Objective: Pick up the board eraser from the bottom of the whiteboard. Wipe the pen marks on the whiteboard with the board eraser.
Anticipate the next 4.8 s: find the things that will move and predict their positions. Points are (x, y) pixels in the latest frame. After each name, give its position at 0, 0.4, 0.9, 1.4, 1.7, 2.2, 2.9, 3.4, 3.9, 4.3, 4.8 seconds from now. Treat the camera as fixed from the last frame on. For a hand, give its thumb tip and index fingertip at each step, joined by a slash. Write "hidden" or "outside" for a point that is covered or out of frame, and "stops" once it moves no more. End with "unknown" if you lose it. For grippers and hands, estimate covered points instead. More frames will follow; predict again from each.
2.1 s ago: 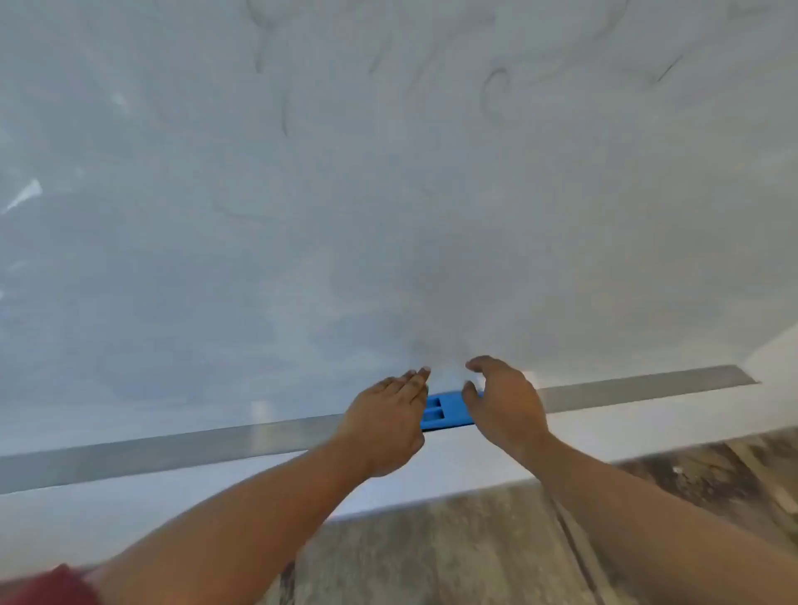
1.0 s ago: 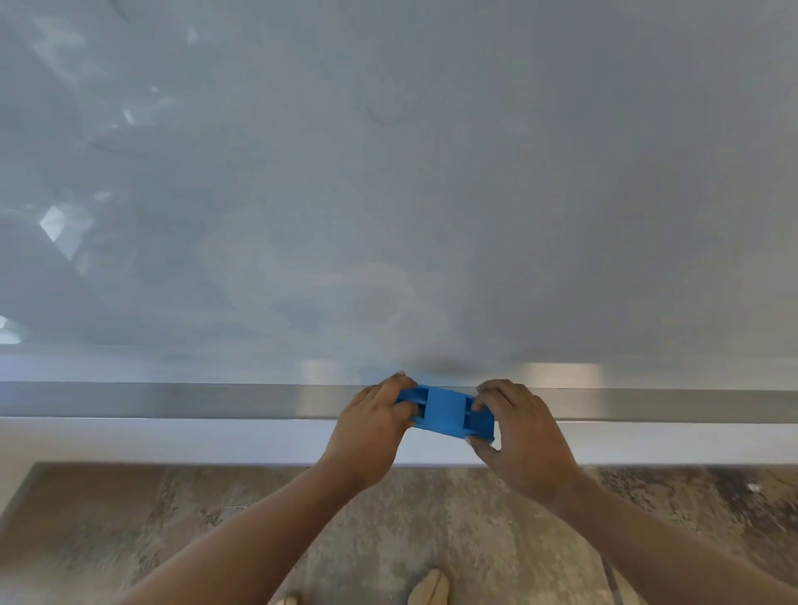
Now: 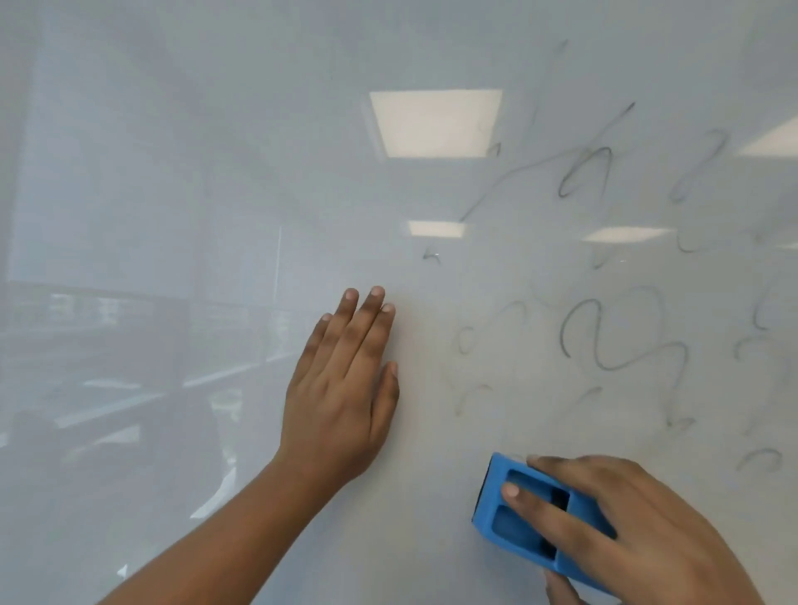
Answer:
blue board eraser: (561, 524) (476, 451) (442, 208) (546, 73) (533, 223) (556, 32) (364, 110) (366, 118) (531, 278) (632, 123) (598, 364)
left hand: (385, 363)/(381, 304) (379, 356)/(377, 299) (375, 358)/(376, 305) (419, 266)/(417, 203) (430, 263)/(425, 212) (426, 266)/(423, 213) (431, 276)/(426, 223) (427, 273)/(420, 219) (430, 272)/(420, 216) (429, 270)/(419, 215) (435, 335)/(426, 274)
right hand: (523, 561)/(489, 484) (461, 467)/(430, 432) (419, 223)/(403, 170) (514, 81)/(502, 29) (511, 259)/(479, 214) (524, 50)/outside (349, 132)/(317, 94) (350, 137)/(321, 96) (512, 312)/(487, 271) (592, 135)/(607, 86) (561, 370)/(568, 321)

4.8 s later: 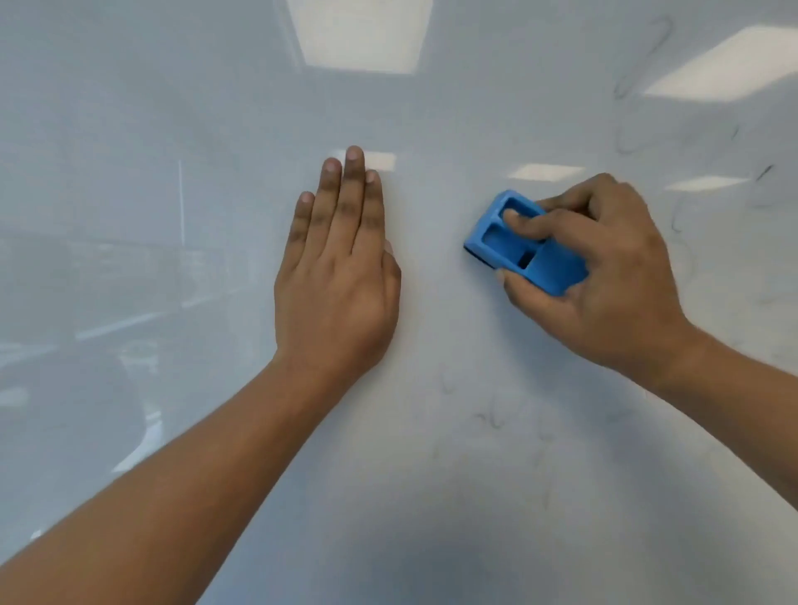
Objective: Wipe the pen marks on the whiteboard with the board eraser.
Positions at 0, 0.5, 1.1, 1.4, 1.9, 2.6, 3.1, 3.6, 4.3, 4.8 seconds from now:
blue board eraser: (542, 257) (465, 426) (527, 549) (558, 529) (639, 403) (636, 217) (607, 24) outside (640, 466) (639, 525)
left hand: (371, 238)/(358, 165) (368, 314)/(358, 249) (366, 312)/(358, 248) (364, 311)/(356, 247) (433, 310)/(417, 250) (527, 175)/(512, 108) (531, 166)/(498, 123) (522, 176)/(497, 126) (519, 337)/(512, 276) (518, 333)/(512, 273)
right hand: (503, 271)/(511, 219) (441, 427)/(426, 399) (511, 560)/(490, 544) (533, 543)/(525, 517) (603, 413)/(622, 373) (601, 241)/(581, 199) (571, 47)/outside (681, 25)/outside (617, 479)/(598, 457) (615, 530)/(610, 496)

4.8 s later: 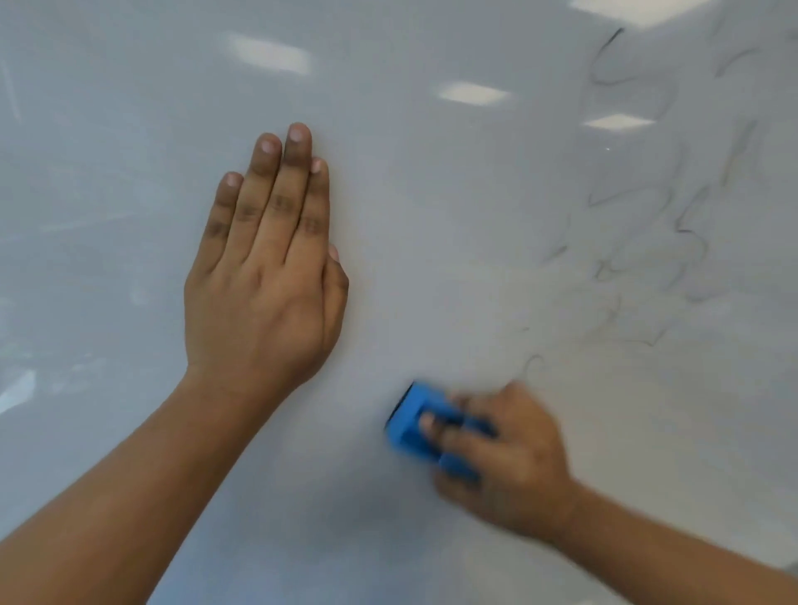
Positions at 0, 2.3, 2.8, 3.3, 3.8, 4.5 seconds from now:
blue board eraser: (449, 439) (623, 373) (584, 352) (561, 315) (587, 267) (660, 27)
left hand: (312, 234)/(296, 150) (451, 296)/(465, 228) (471, 289)/(495, 221) (465, 289)/(474, 228) (455, 292)/(467, 230) (492, 105)/(479, 19)
right hand: (429, 446)/(424, 414) (595, 382)/(622, 354) (566, 352)/(585, 323) (545, 321)/(560, 288) (566, 282)/(575, 247) (622, 57)/(638, 0)

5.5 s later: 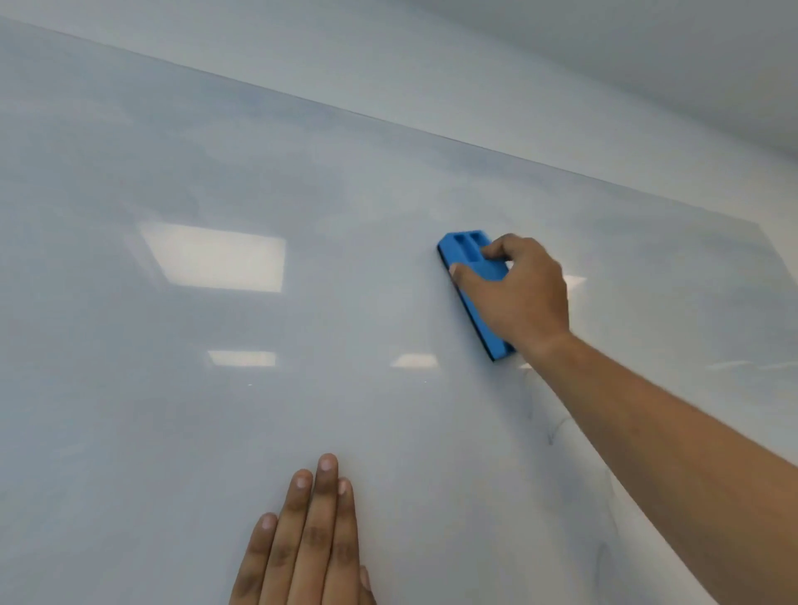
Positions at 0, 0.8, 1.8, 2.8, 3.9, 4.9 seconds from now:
blue board eraser: (480, 293) (534, 525) outside (601, 395) (321, 223) outside
left hand: (356, 550)/(333, 476) (340, 562)/(326, 476) (350, 569)/(332, 477) (347, 565)/(337, 474) outside outside
right hand: (449, 264)/(474, 255) (509, 567)/(500, 511) outside/(654, 590) (569, 374)/(594, 355) (291, 197)/(322, 174) outside

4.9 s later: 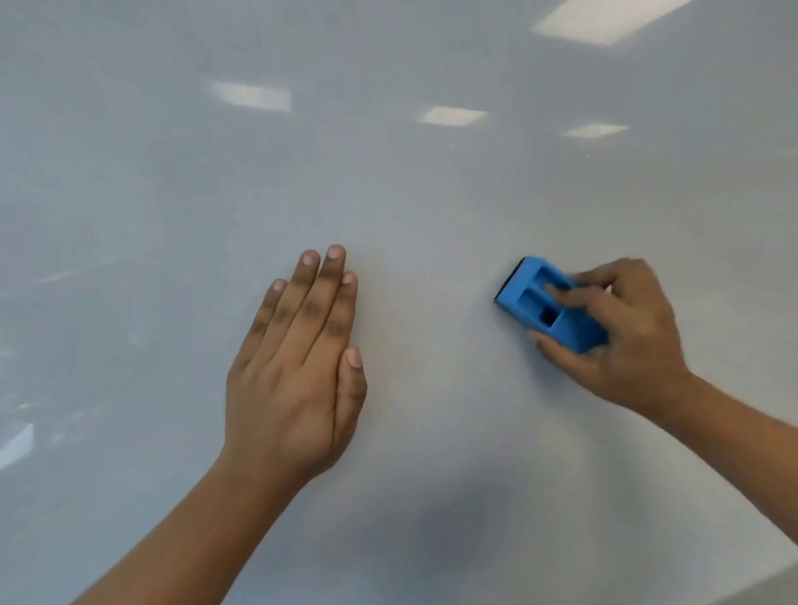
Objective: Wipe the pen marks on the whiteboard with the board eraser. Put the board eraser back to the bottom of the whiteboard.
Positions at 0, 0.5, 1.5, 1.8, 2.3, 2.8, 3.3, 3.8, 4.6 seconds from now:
blue board eraser: (561, 312) (476, 484) (709, 282) (726, 166) (376, 440) outside outside outside outside
left hand: (344, 332)/(340, 266) (358, 368)/(353, 298) (372, 364)/(354, 299) (360, 359)/(354, 308) (287, 466)/(268, 395) outside outside outside outside
right hand: (537, 318)/(559, 288) (463, 495)/(466, 466) (696, 247)/(728, 253) (748, 135)/(787, 136) (365, 447)/(359, 416) outside outside outside outside

